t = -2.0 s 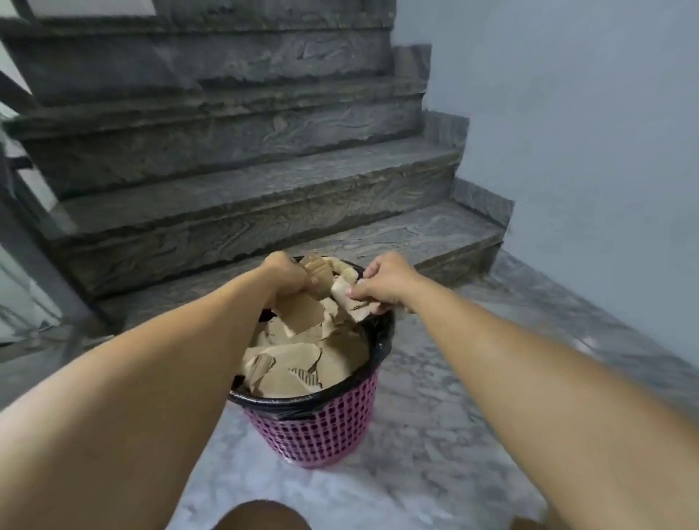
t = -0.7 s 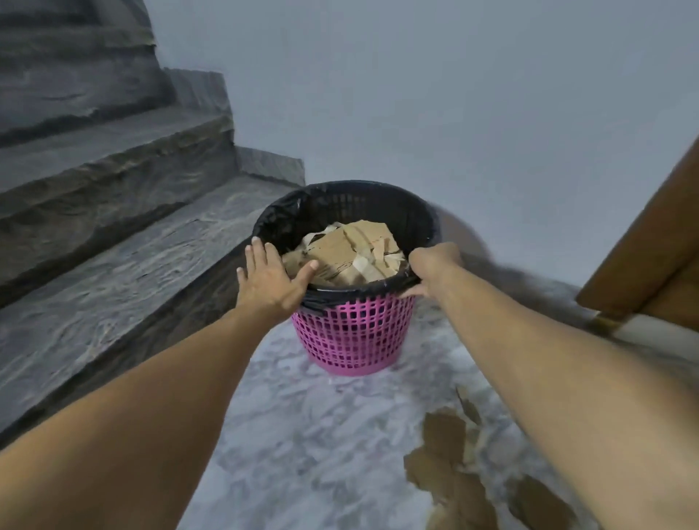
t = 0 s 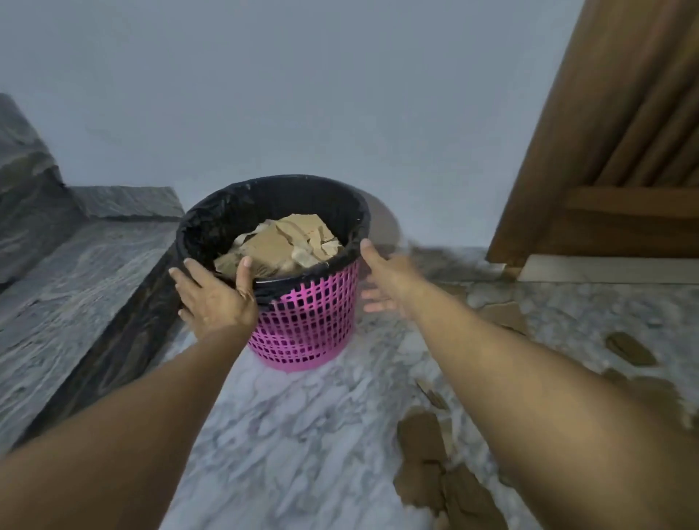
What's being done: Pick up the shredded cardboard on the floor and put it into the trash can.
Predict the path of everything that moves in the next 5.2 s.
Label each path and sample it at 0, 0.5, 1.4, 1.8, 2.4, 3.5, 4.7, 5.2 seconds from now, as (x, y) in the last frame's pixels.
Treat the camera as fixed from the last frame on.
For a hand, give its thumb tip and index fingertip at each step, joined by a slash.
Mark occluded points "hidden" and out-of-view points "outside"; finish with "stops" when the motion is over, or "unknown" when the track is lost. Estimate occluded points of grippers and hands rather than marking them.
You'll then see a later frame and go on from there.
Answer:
small bunch of cardboard scraps: (421, 457) (421, 457) (435, 465) (446, 463) (458, 451) (422, 378) hidden hidden
bunch of torn cardboard pieces: (470, 500) (470, 500) (460, 520) (515, 471) (513, 470) (497, 389) hidden hidden
left hand: (246, 258)/(187, 262) (397, 464)/(360, 404) (436, 527)/(445, 448) (442, 507)/(442, 423) (443, 474)/(471, 420) (412, 404)/(427, 358) (360, 235)/(344, 216) (499, 350)/(480, 315)
right hand: (361, 242)/(369, 264) (502, 461)/(519, 452) outside (515, 497)/(540, 471) (519, 488)/(542, 453) (531, 441)/(539, 402) (426, 249)/(428, 246) (641, 385)/(645, 388)

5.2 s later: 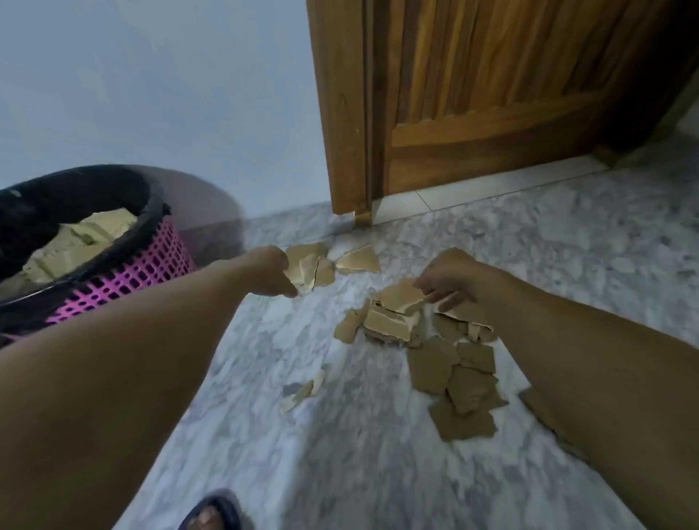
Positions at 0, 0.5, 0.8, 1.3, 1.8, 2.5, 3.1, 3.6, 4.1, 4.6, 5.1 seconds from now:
stack of pale cardboard scraps: (391, 320) (391, 320) (403, 327) (396, 332) (388, 336) (292, 271) outside (20, 273) hidden hidden hidden
stack of broad cardboard scraps: (464, 319) (464, 319) (471, 313) (453, 323) (445, 336) (387, 266) (131, 190) (94, 240) hidden hidden hidden
bunch of flat cardboard pieces: (431, 365) (431, 365) (431, 365) (431, 365) (431, 365) (431, 365) (431, 365) (431, 365) (431, 365) (431, 365) (408, 387)
left hand: (298, 291)/(287, 265) (384, 326)/(368, 292) (411, 322)/(373, 293) (414, 325)/(380, 301) (396, 327)/(378, 309) (295, 268)/(279, 244) (8, 198)/outside (11, 220)/outside (203, 210)/(179, 199) (405, 378)/(393, 336) (413, 417)/(406, 362)
right hand: (414, 286)/(423, 287) (475, 315)/(487, 318) (474, 293)/(516, 300) (451, 315)/(482, 305) (449, 328)/(459, 324) (393, 259)/(404, 245) (125, 190)/(163, 169) (121, 200)/(134, 190) (296, 218)/(307, 224) (470, 375)/(476, 354) (475, 436)/(455, 372)

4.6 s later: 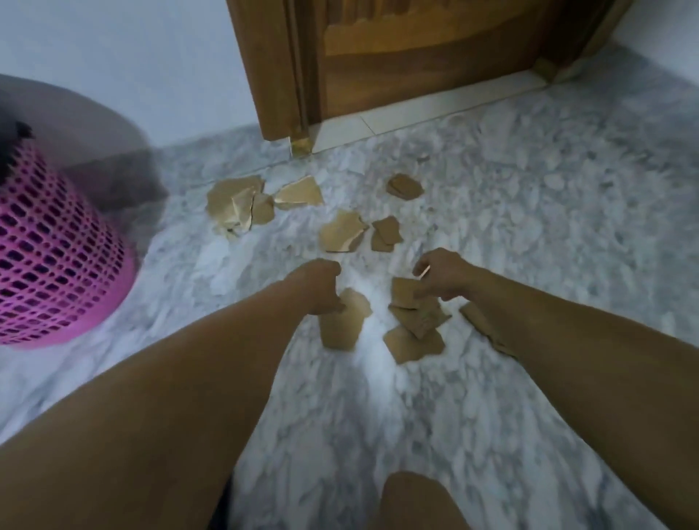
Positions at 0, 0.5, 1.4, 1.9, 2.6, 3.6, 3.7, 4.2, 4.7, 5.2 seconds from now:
bunch of flat cardboard pieces: (344, 320) (356, 316) (341, 298) (346, 243) (331, 212) (307, 220) (291, 211) (13, 120) outside hidden
bunch of dark cardboard scraps: (416, 319) (413, 320) (397, 313) (390, 244) (394, 202) (369, 213) (357, 202) (121, 106) outside hidden
left hand: (348, 307)/(335, 267) (361, 343)/(351, 293) (342, 312)/(325, 277) (351, 247)/(329, 219) (336, 218)/(322, 194) (304, 210)/(297, 188) (288, 208)/(278, 165) outside outside outside
right hand: (411, 296)/(418, 276) (418, 351)/(399, 297) (400, 325)/(409, 298) (388, 246)/(391, 220) (392, 192)/(399, 180) (364, 222)/(372, 206) (355, 210)/(361, 197) (137, 104)/(130, 91) outside (98, 132)/(124, 138)

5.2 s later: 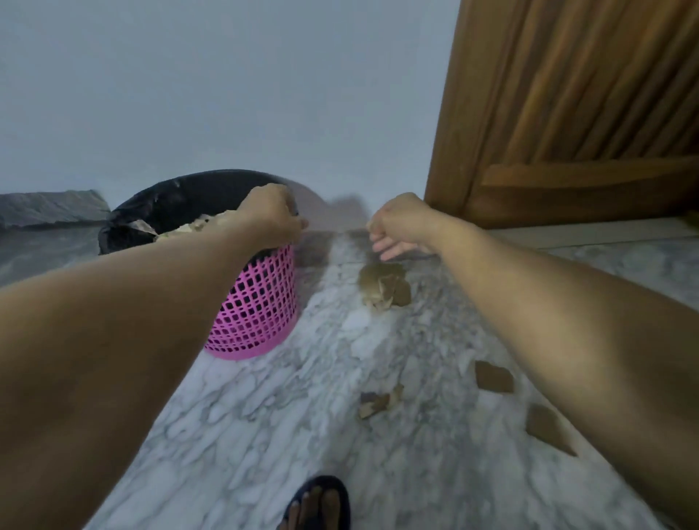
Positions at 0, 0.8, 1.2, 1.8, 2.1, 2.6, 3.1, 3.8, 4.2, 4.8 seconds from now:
handful of flat cardboard scraps: (660, 477) (660, 477) (681, 482) (691, 504) (692, 508) (659, 475) (528, 389) (499, 390) (411, 399) (421, 412)
handful of small cardboard scraps: outside outside outside outside outside outside (590, 443) (565, 429) (488, 402) (473, 396)
left hand: (307, 219)/(293, 211) (605, 434)/(576, 390) (681, 497)/(655, 450) outside/(674, 462) outside/(684, 489) (654, 476)/(645, 476) (534, 399)/(518, 384) (495, 398)/(483, 379) (410, 404)/(395, 385) (416, 425)/(412, 402)
right hand: (373, 230)/(375, 234) outside outside outside outside outside (582, 451)/(594, 445) (552, 442)/(549, 414) (486, 408)/(483, 388) (473, 405)/(472, 387)

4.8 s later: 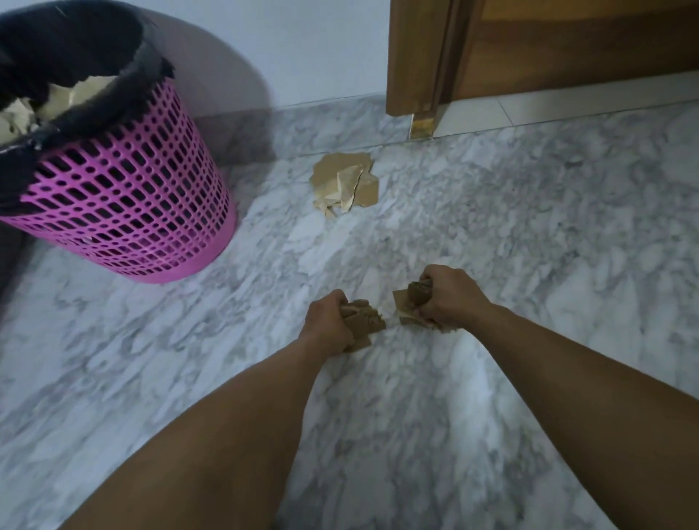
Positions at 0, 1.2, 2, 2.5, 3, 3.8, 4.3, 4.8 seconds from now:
handful of flat cardboard scraps: (360, 322) (316, 150) (322, 155) (297, 146) (266, 134) outside outside (10, 120)
handful of small cardboard scraps: (415, 304) (355, 178) (355, 179) (351, 186) (347, 136) outside hidden hidden
pile of ragged cardboard pieces: (344, 182) (344, 182) (344, 184) (337, 186) (336, 131) outside (34, 47) (77, 94)
left hand: (352, 337)/(349, 313) (311, 163)/(306, 158) (327, 169)/(318, 162) unknown
right hand: (420, 312)/(422, 291) (353, 172)/(367, 172) (351, 178)/(359, 175) (338, 174)/(356, 165) (337, 135)/(340, 119) outside (38, 76)/(42, 56) (130, 158)/(65, 110)

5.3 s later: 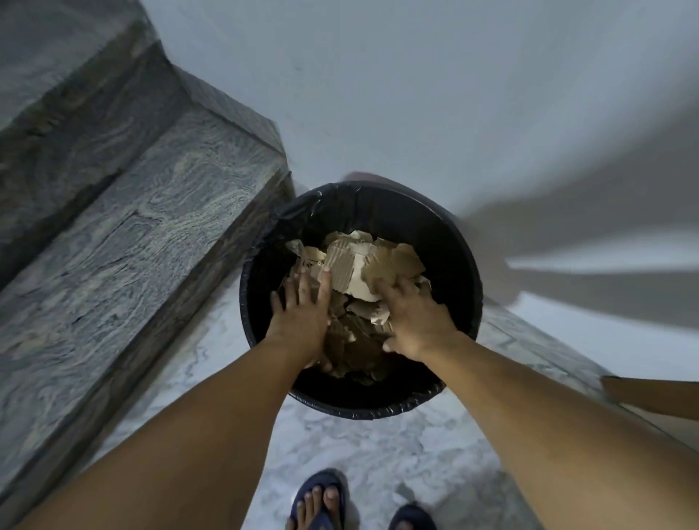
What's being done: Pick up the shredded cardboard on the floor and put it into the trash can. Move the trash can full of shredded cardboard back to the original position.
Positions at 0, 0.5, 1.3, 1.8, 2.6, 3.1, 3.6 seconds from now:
pink trash can with black liner: (360, 301) (357, 298) (490, 474) hidden hidden hidden hidden
left hand: (329, 360)/(323, 265) (255, 314)/(234, 276) outside/(220, 514) unknown
right hand: (387, 342)/(378, 286) (470, 333)/(479, 304) outside unknown

